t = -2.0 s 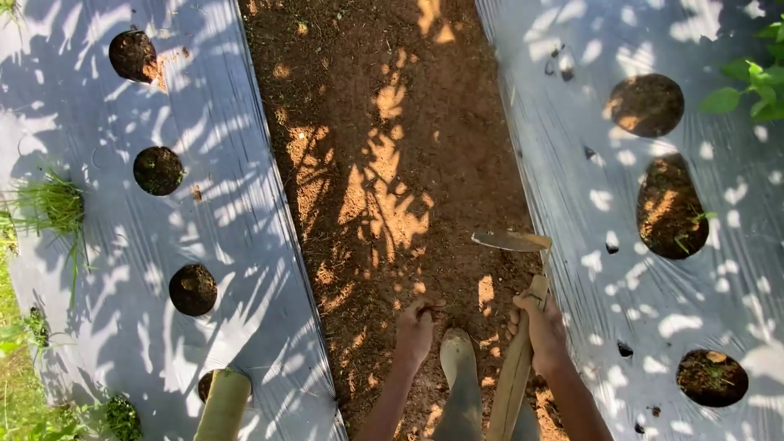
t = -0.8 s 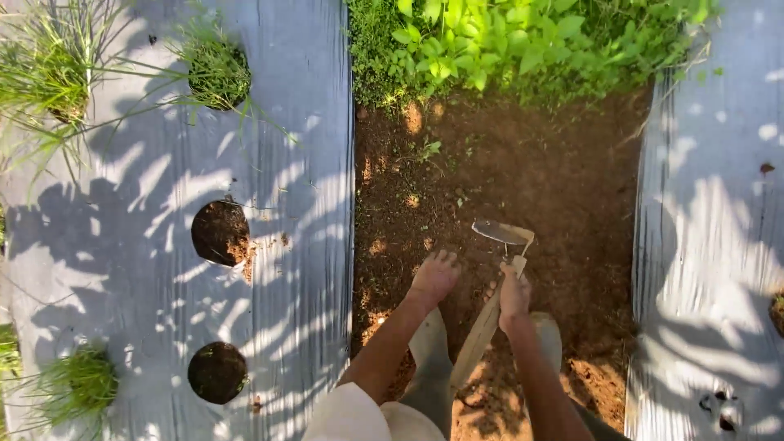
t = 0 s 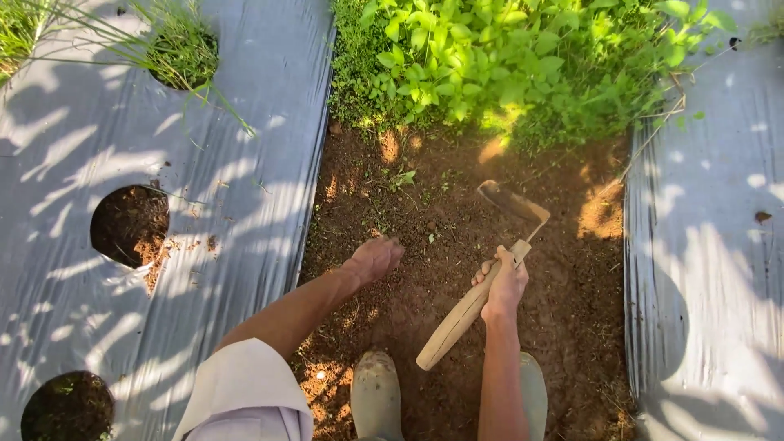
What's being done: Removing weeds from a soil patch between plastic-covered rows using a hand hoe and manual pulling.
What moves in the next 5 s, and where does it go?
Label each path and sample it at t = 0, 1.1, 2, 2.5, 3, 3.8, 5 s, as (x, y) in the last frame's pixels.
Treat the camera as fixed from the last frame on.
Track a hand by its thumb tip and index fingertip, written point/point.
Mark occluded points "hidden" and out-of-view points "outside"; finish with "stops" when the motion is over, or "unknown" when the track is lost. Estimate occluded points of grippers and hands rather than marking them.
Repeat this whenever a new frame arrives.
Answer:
wooden-handled hand hoe: (488, 288) (452, 289) (434, 288) (463, 294) (486, 312) (480, 305) (434, 246)
left hand: (381, 261)/(388, 254) (409, 256)/(425, 238) (405, 235)/(419, 225) (412, 229)/(435, 223) (437, 251)/(451, 234) (440, 208)/(430, 208) (402, 208)/(402, 194)
right hand: (498, 249)/(495, 257) (473, 255)/(469, 259) (449, 255)/(446, 260) (480, 262)/(477, 270) (506, 279)/(501, 286) (500, 273)/(497, 282) (448, 211)/(442, 221)

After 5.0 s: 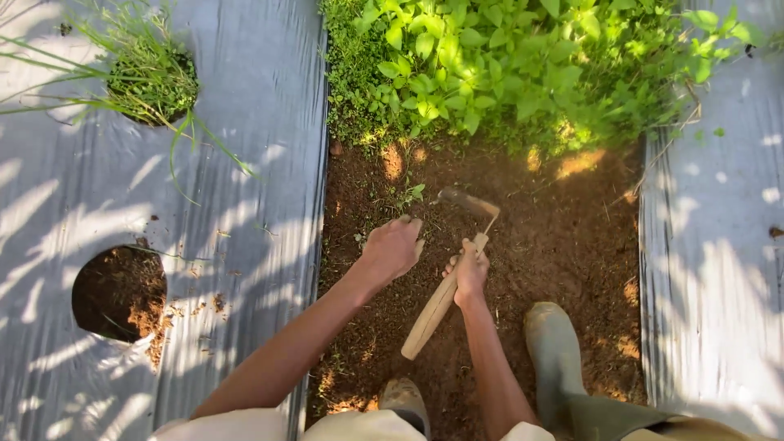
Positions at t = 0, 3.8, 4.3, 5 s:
wooden-handled hand hoe: (452, 279) (491, 237) stops
right hand: (464, 242)/(459, 252) (474, 212)/(476, 216) stops

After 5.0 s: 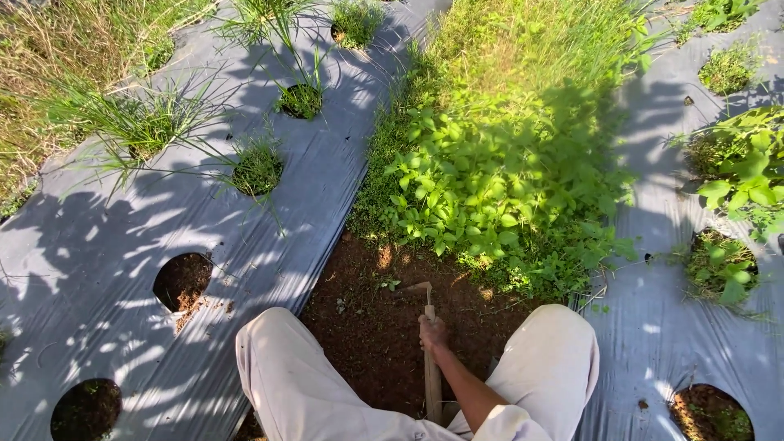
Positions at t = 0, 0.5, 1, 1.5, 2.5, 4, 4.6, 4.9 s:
wooden-handled hand hoe: (431, 339) (431, 348) (512, 333) (540, 342) (514, 326) (511, 327) (519, 338) (525, 333)
left hand: outside/(301, 422) (424, 267)/(436, 271) (551, 309)/(545, 307) (581, 297)/(600, 292) (530, 294)/(539, 293) (532, 288)/(536, 279) (551, 306)/(554, 295) (552, 303)/(554, 300)
right hand: (422, 315)/(427, 320) (447, 314)/(443, 320) (525, 317)/(518, 319) (563, 334)/(554, 333) (534, 311)/(533, 319) (529, 311)/(522, 317) (534, 327)/(528, 332) (539, 325)/(532, 328)

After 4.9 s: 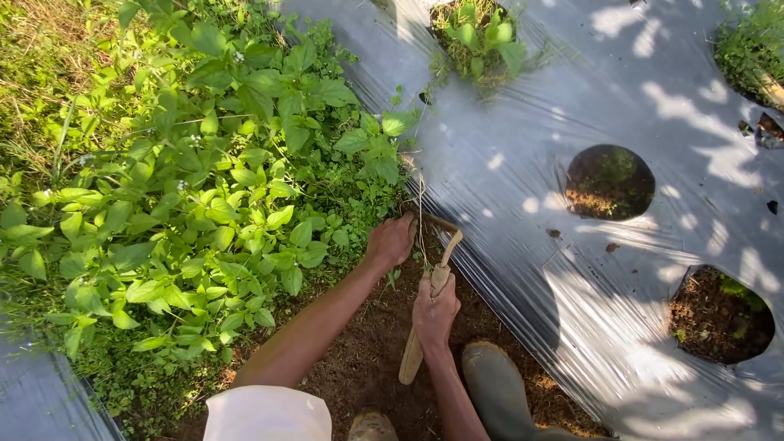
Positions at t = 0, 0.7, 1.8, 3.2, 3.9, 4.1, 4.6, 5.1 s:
wooden-handled hand hoe: (429, 300) (421, 300) (408, 304) (405, 305) (381, 329) (388, 313) (396, 307) (399, 312)
left hand: (413, 227)/(411, 219) (395, 254)/(390, 230) (380, 257)/(383, 240) (386, 248)/(381, 238) (380, 256)/(376, 243) (376, 263)/(373, 246) (356, 267)/(362, 245) (360, 270)/(357, 249)
right hand: (429, 277)/(428, 287) (421, 272)/(418, 290) (411, 275)/(406, 285) (403, 270)/(400, 277) (387, 288)/(382, 296) (396, 283)/(390, 287) (396, 278)/(397, 281) (395, 276)/(395, 282)

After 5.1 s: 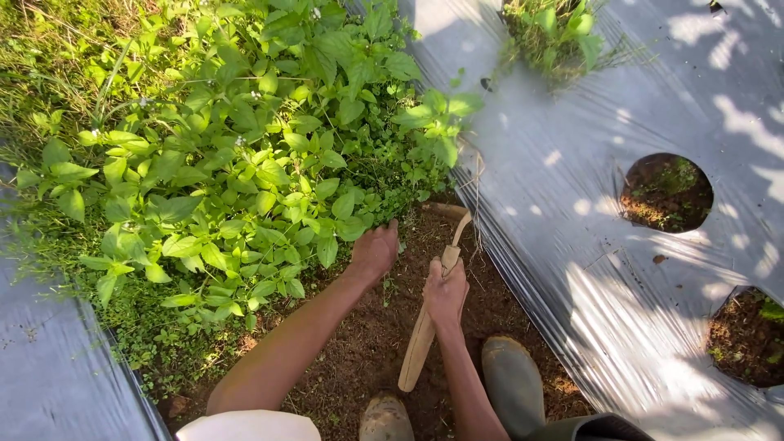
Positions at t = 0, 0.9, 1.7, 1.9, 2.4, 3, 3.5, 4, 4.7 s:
wooden-handled hand hoe: (436, 296) (440, 294) (409, 318) (430, 301) (424, 298) (415, 316) (444, 321) (453, 308) (399, 325)
small bunch of green weeds: hidden hidden hidden hidden hidden (402, 272) (396, 267) (380, 270) (378, 279)
left hand: (394, 251)/(393, 230) (406, 263)/(398, 243) (392, 259)/(397, 238) (389, 260)/(395, 246) (396, 263)/(395, 252) (396, 261)/(380, 248) (398, 255)/(393, 235) (378, 270)/(377, 246) (379, 272)/(370, 252)
right hand: (436, 260)/(435, 266) (443, 264)/(441, 271) (421, 281)/(418, 289) (440, 271)/(436, 278) (436, 260)/(432, 268) (420, 274)/(414, 281) (426, 283)/(425, 289) (449, 269)/(445, 278) (403, 284)/(400, 290)

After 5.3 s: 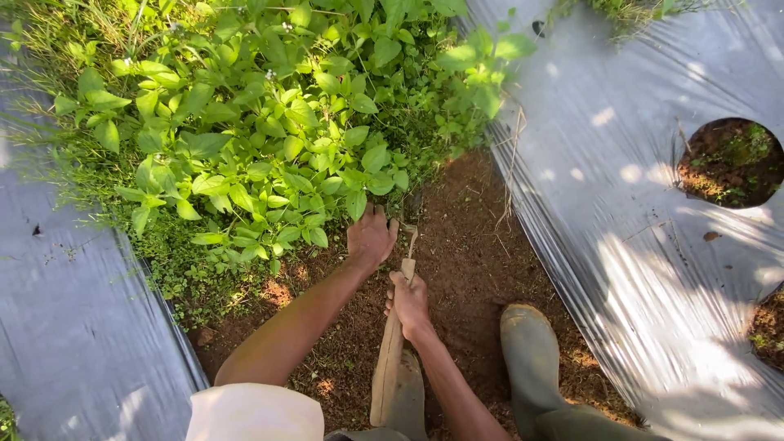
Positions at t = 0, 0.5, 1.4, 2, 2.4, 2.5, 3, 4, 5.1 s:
wooden-handled hand hoe: (397, 316) (474, 284) (430, 293) (461, 281) (494, 260) (497, 254) (437, 259) (394, 277) (381, 299)
small bunch of green weeds: (400, 226) (397, 225) (347, 322) (309, 344) stops
left hand: (394, 221)/(381, 216) (394, 220)/(385, 212) (354, 321)/(342, 332) (412, 261)/(411, 245) (433, 229)/(436, 213) (427, 243)/(435, 229) (413, 214)/(398, 210) (372, 217)/(376, 211) (390, 243)/(380, 245)
right hand: (395, 273)/(393, 278) (465, 245)/(463, 253) (431, 254)/(432, 260) (462, 240)/(465, 248) (483, 227)/(486, 237) (486, 221)/(488, 231) (438, 221)/(435, 229) (404, 233)/(404, 243) (395, 255)/(391, 260)

